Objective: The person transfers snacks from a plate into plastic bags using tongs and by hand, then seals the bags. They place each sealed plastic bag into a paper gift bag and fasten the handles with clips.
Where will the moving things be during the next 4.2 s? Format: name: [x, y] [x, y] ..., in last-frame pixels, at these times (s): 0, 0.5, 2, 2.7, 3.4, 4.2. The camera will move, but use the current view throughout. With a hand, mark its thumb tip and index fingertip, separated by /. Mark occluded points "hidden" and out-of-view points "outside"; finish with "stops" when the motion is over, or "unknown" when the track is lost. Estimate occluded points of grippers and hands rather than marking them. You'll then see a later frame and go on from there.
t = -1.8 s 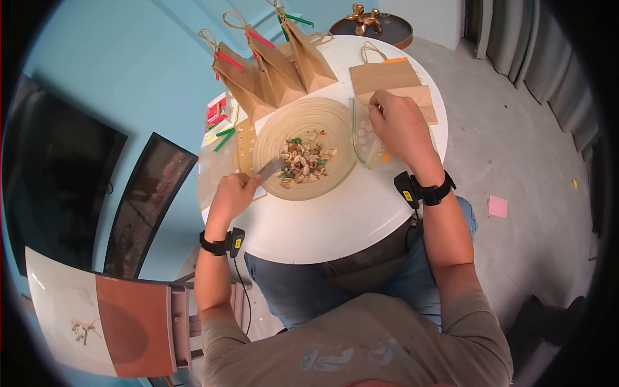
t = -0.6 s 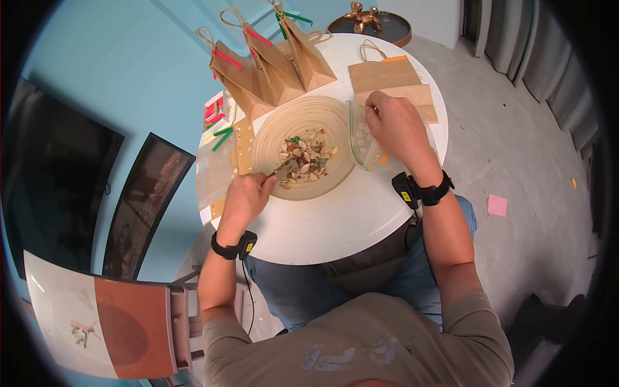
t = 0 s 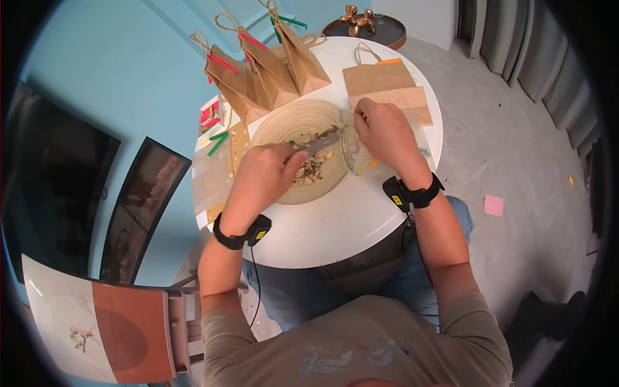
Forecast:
metal tongs: [316, 145] [276, 140] [315, 148] [280, 151] [276, 147] [275, 162]
left hand: [303, 155]/[292, 158] [268, 148]/[254, 160] [300, 155]/[291, 158] [277, 159]/[263, 168] [266, 157]/[256, 167] [266, 171]/[257, 180]

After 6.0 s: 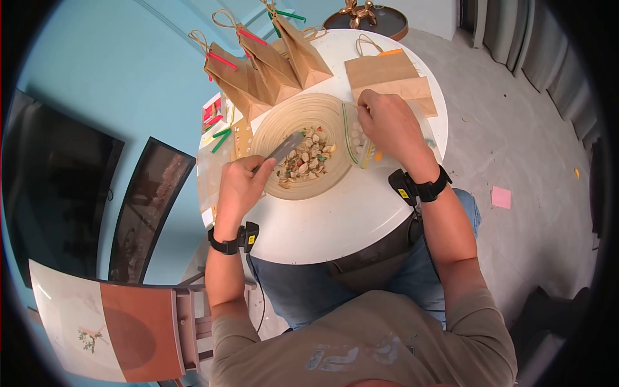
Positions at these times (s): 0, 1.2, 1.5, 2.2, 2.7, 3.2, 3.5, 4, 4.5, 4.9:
metal tongs: [283, 149] [303, 161] [303, 162] [294, 147] [304, 141] [290, 140] [296, 134] [272, 168] [283, 171] [285, 171]
left hand: [272, 162]/[264, 169] [294, 166]/[281, 174] [293, 169]/[284, 175] [283, 157]/[277, 165] [300, 154]/[287, 160] [290, 155]/[273, 162] [294, 145]/[278, 149] [261, 174]/[250, 188] [277, 177]/[263, 190] [280, 177]/[269, 190]

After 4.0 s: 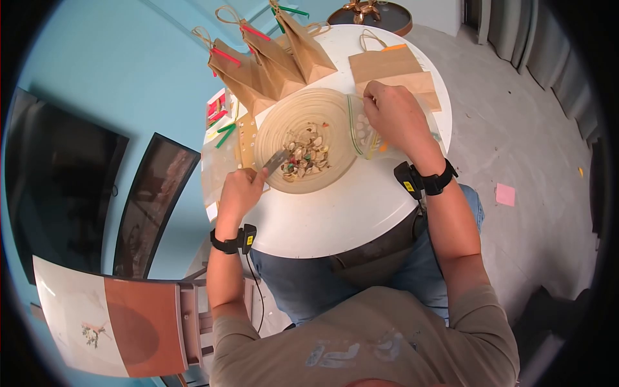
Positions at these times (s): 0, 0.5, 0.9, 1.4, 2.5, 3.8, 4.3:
metal tongs: [276, 162] [287, 165] [289, 165] [284, 152] [296, 137] [298, 159] [319, 132]
left hand: [265, 168]/[254, 182] [280, 171]/[267, 184] [284, 171]/[273, 184] [273, 161]/[265, 175] [287, 141]/[272, 154] [290, 167]/[280, 177] [304, 144]/[294, 153]

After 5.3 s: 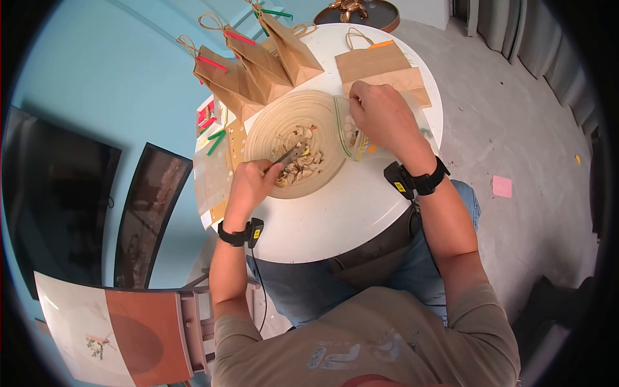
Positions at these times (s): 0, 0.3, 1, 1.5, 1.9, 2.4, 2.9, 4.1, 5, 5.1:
metal tongs: [287, 157] [276, 151] [287, 132] [293, 144] [281, 145] [282, 161] [277, 167] [289, 142] [286, 157] [282, 154]
left hand: [280, 166]/[273, 173] [267, 160]/[260, 170] [283, 142]/[269, 152] [289, 154]/[275, 164] [273, 156]/[265, 167] [275, 172]/[263, 180] [278, 177]/[265, 181] [285, 158]/[270, 164] [277, 171]/[268, 181] [274, 166]/[266, 177]

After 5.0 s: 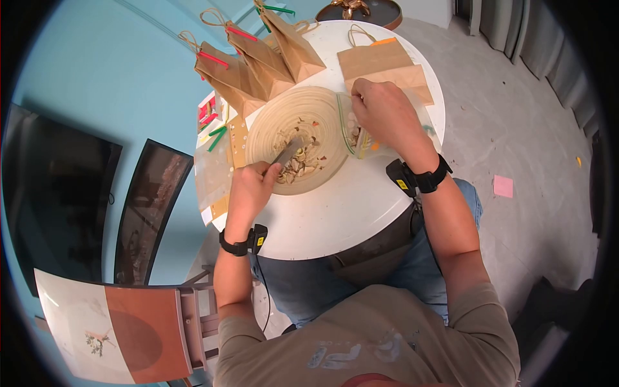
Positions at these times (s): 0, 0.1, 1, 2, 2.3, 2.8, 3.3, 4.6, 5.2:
metal tongs: [287, 153] [284, 150] [272, 175] [276, 159] [312, 137] [278, 180] [274, 175] [284, 166] [278, 167]
left hand: [278, 166]/[269, 177] [276, 162]/[267, 173] [261, 186]/[252, 197] [265, 171]/[259, 182] [301, 150]/[289, 156] [269, 196]/[258, 203] [265, 186]/[257, 194] [277, 176]/[265, 187] [277, 179]/[268, 190]

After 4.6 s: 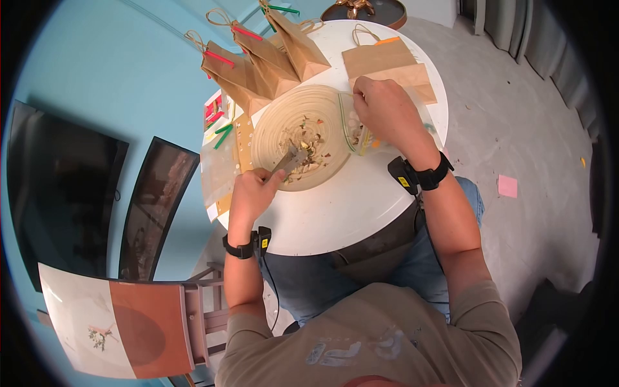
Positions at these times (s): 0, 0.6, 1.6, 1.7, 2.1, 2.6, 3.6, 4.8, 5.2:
metal tongs: [288, 163] [282, 164] [321, 137] [300, 139] [281, 168] [284, 170] [291, 151] [314, 139] [305, 139]
left hand: [281, 172]/[270, 184] [282, 175]/[272, 186] [317, 151]/[301, 156] [296, 153]/[283, 160] [275, 179]/[264, 185] [279, 181]/[270, 188] [287, 162]/[273, 170] [301, 151]/[291, 160] [298, 154]/[285, 160]

